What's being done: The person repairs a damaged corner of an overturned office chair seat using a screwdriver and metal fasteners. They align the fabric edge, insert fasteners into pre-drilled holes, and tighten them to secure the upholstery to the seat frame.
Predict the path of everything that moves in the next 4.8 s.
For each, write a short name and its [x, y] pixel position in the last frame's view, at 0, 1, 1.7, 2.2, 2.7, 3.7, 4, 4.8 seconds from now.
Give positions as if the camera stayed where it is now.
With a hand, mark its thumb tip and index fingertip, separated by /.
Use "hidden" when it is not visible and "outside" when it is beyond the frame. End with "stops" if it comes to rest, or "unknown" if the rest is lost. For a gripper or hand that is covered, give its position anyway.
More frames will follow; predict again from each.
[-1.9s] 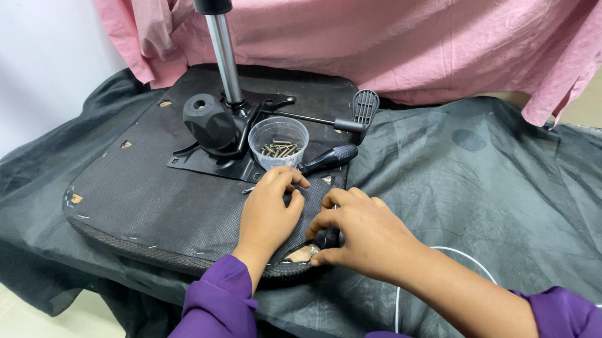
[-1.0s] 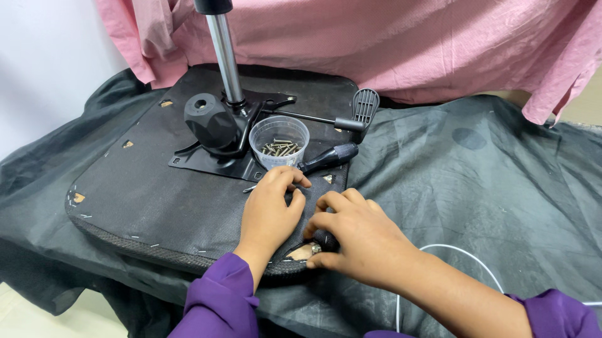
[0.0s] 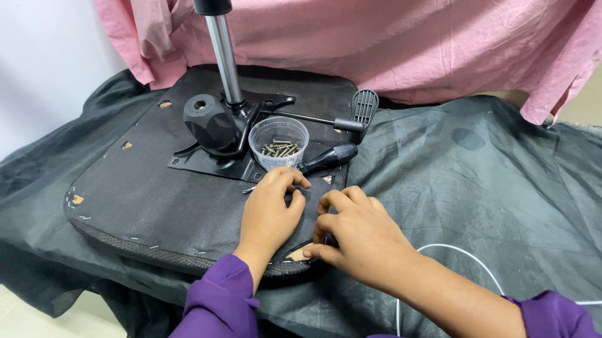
right hand: [309, 262]/[320, 240] [314, 262]/[319, 247] [313, 264]/[322, 240] [312, 257]/[321, 239] [311, 260]/[317, 246] [308, 260]/[315, 238] [308, 258]/[314, 240] [323, 261]/[312, 238]

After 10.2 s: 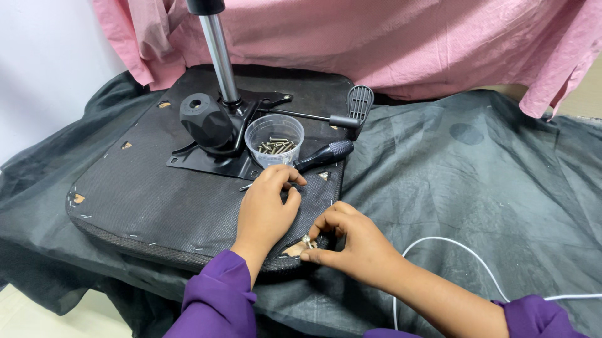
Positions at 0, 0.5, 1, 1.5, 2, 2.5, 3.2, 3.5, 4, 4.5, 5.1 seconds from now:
black-handled screwdriver: [314, 160] [314, 160] [314, 160] [314, 160] [314, 160] [313, 161] [314, 167] [330, 169] [336, 138] [330, 109] [337, 110]
metal bolt: [308, 241] [303, 241] [302, 236] [309, 219] hidden hidden hidden hidden hidden hidden hidden
left hand: [295, 191]/[299, 184] [296, 190]/[300, 184] [295, 190]/[300, 184] [295, 191]/[300, 185] [296, 192]/[300, 181] [301, 193]/[304, 179] [295, 182]/[293, 176] [304, 184]/[304, 180] [308, 170]/[309, 170] [339, 176]/[330, 156] [341, 179]/[327, 177]
right hand: [307, 256]/[315, 241] [306, 257]/[315, 244] [304, 251]/[308, 232] [316, 227]/[314, 218] [337, 185]/[334, 147] [315, 167]/[298, 120] [332, 169]/[332, 154] [328, 162]/[337, 159] [333, 141]/[360, 124] [324, 123]/[341, 74] [332, 118]/[341, 81]

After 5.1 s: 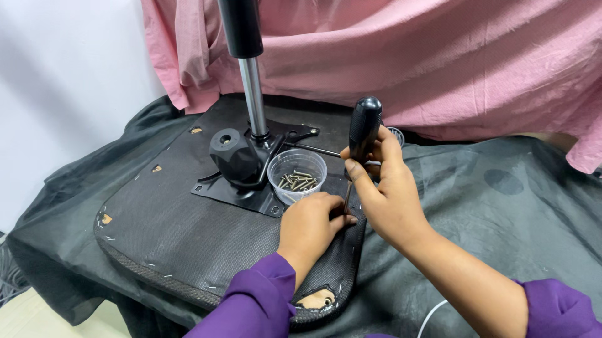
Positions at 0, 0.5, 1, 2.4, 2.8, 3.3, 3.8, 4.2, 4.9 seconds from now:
black-handled screwdriver: [357, 153] [361, 148] [363, 154] [370, 153] [365, 153] [364, 155] [365, 156] [358, 159] [358, 160]
left hand: [357, 222]/[342, 218] [359, 215]/[347, 210] [354, 215]/[347, 209] [351, 221]/[348, 211] [354, 220]/[346, 214] [350, 223]/[346, 210] [340, 231]/[340, 207] [342, 229]/[340, 208] [346, 228]/[342, 213]
right hand: [352, 164]/[363, 129] [354, 160]/[364, 125] [345, 157]/[354, 137] [352, 157]/[367, 126] [355, 161]/[372, 121] [345, 152]/[357, 135] [352, 155]/[366, 128] [336, 160]/[352, 129] [340, 170]/[345, 154]

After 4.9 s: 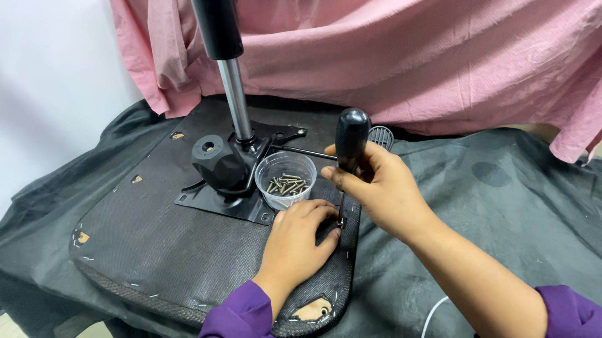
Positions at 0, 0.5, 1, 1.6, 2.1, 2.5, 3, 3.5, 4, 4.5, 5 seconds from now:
black-handled screwdriver: [347, 162] [345, 159] [344, 158] [330, 151] [329, 166] [339, 182] [331, 187] [321, 176] [323, 168] stops
left hand: [338, 233]/[333, 217] [336, 232]/[332, 216] [336, 232]/[332, 215] [336, 233]/[335, 218] [335, 231]/[337, 217] [335, 230]/[334, 216] [339, 227]/[329, 203] [330, 221]/[324, 204] [328, 221]/[330, 207] [323, 226]/[338, 215] [323, 225]/[331, 217]
right hand: [330, 174]/[334, 157] [326, 174]/[332, 158] [326, 168]/[332, 147] [341, 163]/[330, 149] [340, 179]/[335, 161] [356, 197]/[348, 190] [337, 196]/[321, 180] [359, 171]/[336, 168] [342, 215]/[332, 198] [339, 223]/[345, 202] [337, 223]/[348, 215]

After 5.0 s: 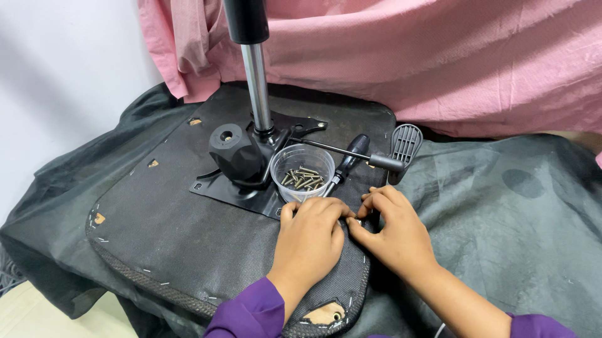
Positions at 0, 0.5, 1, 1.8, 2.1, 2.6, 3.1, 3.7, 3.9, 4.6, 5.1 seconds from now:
left hand: [338, 225]/[348, 217] [342, 224]/[347, 208] [341, 223]/[347, 204] stops
right hand: [353, 223]/[366, 216] [353, 225]/[357, 217] [354, 232]/[358, 214] [357, 225]/[371, 217] [357, 227]/[374, 222] [356, 227]/[351, 212] [352, 225]/[360, 213] [357, 230]/[366, 215] [358, 230]/[355, 215] [359, 231]/[360, 215] [361, 232]/[364, 214]

